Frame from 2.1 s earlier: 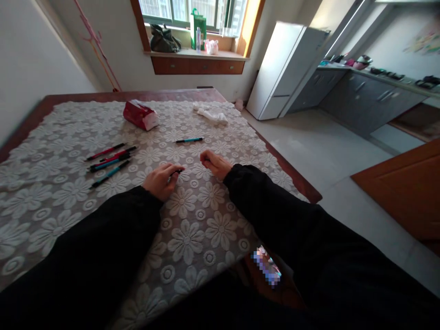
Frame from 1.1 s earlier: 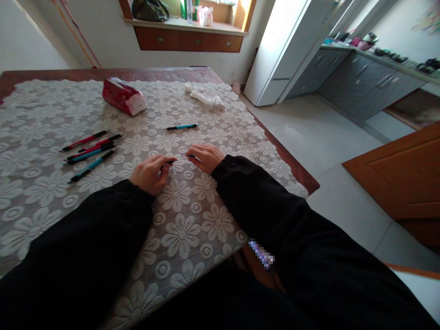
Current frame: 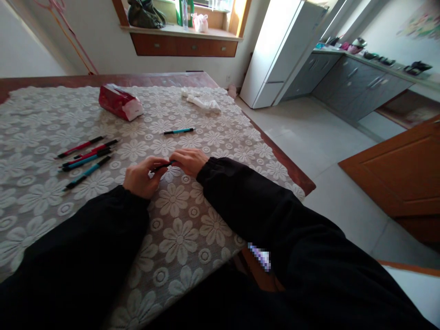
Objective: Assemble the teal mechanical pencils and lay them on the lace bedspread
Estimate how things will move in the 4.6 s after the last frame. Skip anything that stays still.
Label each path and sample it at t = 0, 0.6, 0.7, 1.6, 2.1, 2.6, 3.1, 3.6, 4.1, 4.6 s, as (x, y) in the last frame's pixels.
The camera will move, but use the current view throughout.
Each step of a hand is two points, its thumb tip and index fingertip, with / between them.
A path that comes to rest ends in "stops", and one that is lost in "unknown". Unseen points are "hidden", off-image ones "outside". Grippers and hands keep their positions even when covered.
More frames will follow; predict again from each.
left hand: (166, 168)/(167, 163) (166, 168)/(167, 163) (166, 168)/(167, 163) (167, 166)/(167, 163) (166, 165)/(165, 163) (161, 163)/(162, 164) (161, 162)/(162, 176) (160, 162)/(162, 172) (163, 167)/(164, 168) (164, 168)/(166, 165)

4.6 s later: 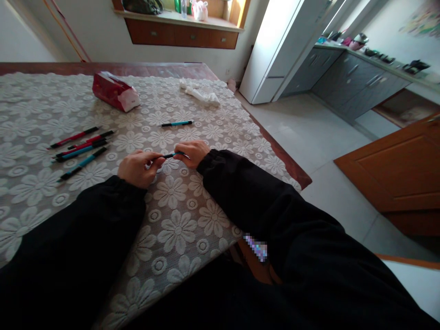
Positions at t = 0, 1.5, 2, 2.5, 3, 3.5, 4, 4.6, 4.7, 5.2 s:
teal mechanical pencil with black grip: (172, 155) (171, 145) (173, 143) (176, 146) (178, 152) (176, 132) (176, 128) stops
teal mechanical pencil with black grip: (82, 163) (82, 163) (82, 163) (82, 163) (82, 163) (82, 163) (82, 163) (103, 143) (119, 145) (161, 158)
left hand: (162, 160)/(164, 158) (154, 152)/(158, 159) (156, 152)/(158, 158) (158, 153)/(161, 158) (164, 160)/(163, 157) (165, 162)/(164, 161) (146, 155)/(146, 157) (111, 151)/(110, 147) (122, 141)/(119, 139) (163, 161)/(162, 158)
right hand: (174, 156)/(177, 156) (178, 145)/(181, 141) (190, 130)/(184, 135) (187, 136)/(185, 138) (188, 146)/(187, 147) (185, 129)/(183, 129) (185, 127)/(182, 125) (175, 119)/(173, 117) (158, 129)/(157, 128) (169, 157)/(172, 161)

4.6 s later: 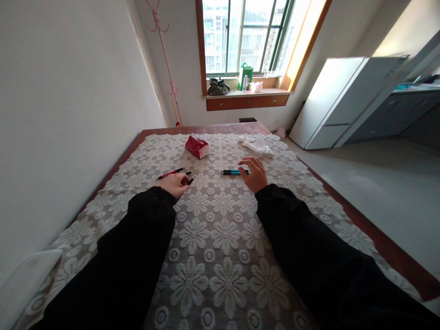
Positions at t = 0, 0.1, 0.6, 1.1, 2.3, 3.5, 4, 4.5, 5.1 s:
teal mechanical pencil with black grip: (189, 182) (201, 186) (223, 200) (224, 200) (224, 201) (222, 199) (222, 197) (218, 198) (219, 195)
left hand: (190, 187)/(190, 184) (202, 183)/(199, 180) (223, 203)/(222, 199) (222, 201)/(220, 197) (221, 200)/(217, 202) (221, 200)/(218, 198) (220, 200)/(219, 197) (216, 193)/(215, 197) (213, 194)/(217, 195)
right hand: (239, 169)/(237, 167) (227, 178)/(225, 176) (228, 200)/(229, 203) (226, 199)/(227, 199) (223, 203)/(224, 199) (228, 199)/(224, 198) (229, 200)/(223, 198) stops

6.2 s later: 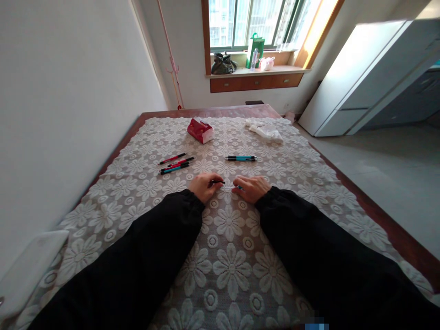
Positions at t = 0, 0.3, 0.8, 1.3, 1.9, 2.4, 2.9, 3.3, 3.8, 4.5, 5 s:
teal pencil barrel: (239, 187) (240, 185) (242, 181) (243, 178) (244, 174) (246, 173) (257, 171) stops
right hand: (232, 189)/(235, 187) (245, 182)/(246, 182) (239, 184)/(233, 185) (248, 177)/(242, 177) (241, 185)/(240, 186) (245, 184)/(243, 185) (236, 186)/(235, 187) (241, 182)/(239, 183) (231, 186)/(231, 186) (249, 183)/(245, 181) (241, 177)/(238, 177)

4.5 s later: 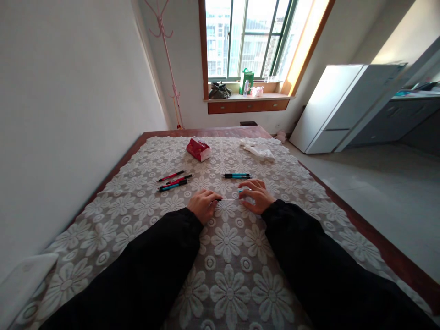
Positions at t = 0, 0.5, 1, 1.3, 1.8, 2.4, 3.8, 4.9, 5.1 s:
teal pencil barrel: (246, 191) (246, 191) (246, 191) (246, 191) (246, 191) (246, 191) (246, 191) (232, 194) (229, 196)
thin white refill tube: (230, 200) (229, 198) (225, 194) (224, 193) (222, 198) (222, 196) hidden hidden hidden
left hand: (216, 202)/(222, 201) (216, 201)/(222, 199) (211, 197)/(217, 194) (208, 197)/(215, 194) (207, 200)/(215, 198) (208, 200)/(214, 197) (209, 200)/(214, 197) (211, 200)/(217, 198) (214, 201)/(220, 198)
right hand: (245, 200)/(241, 199) (237, 195)/(234, 195) (226, 190)/(229, 189) (224, 191)/(226, 190) (225, 197)/(225, 197) (225, 196)/(223, 194) (246, 194)/(243, 191) (232, 198)/(229, 196) (229, 199)/(226, 198)

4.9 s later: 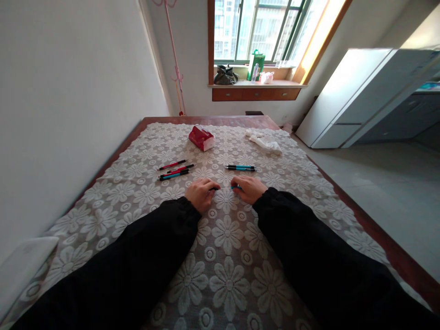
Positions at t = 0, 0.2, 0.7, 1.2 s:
right hand: (235, 189)/(232, 188) (231, 190)/(229, 189) (226, 193)/(223, 192) (224, 193)/(223, 192)

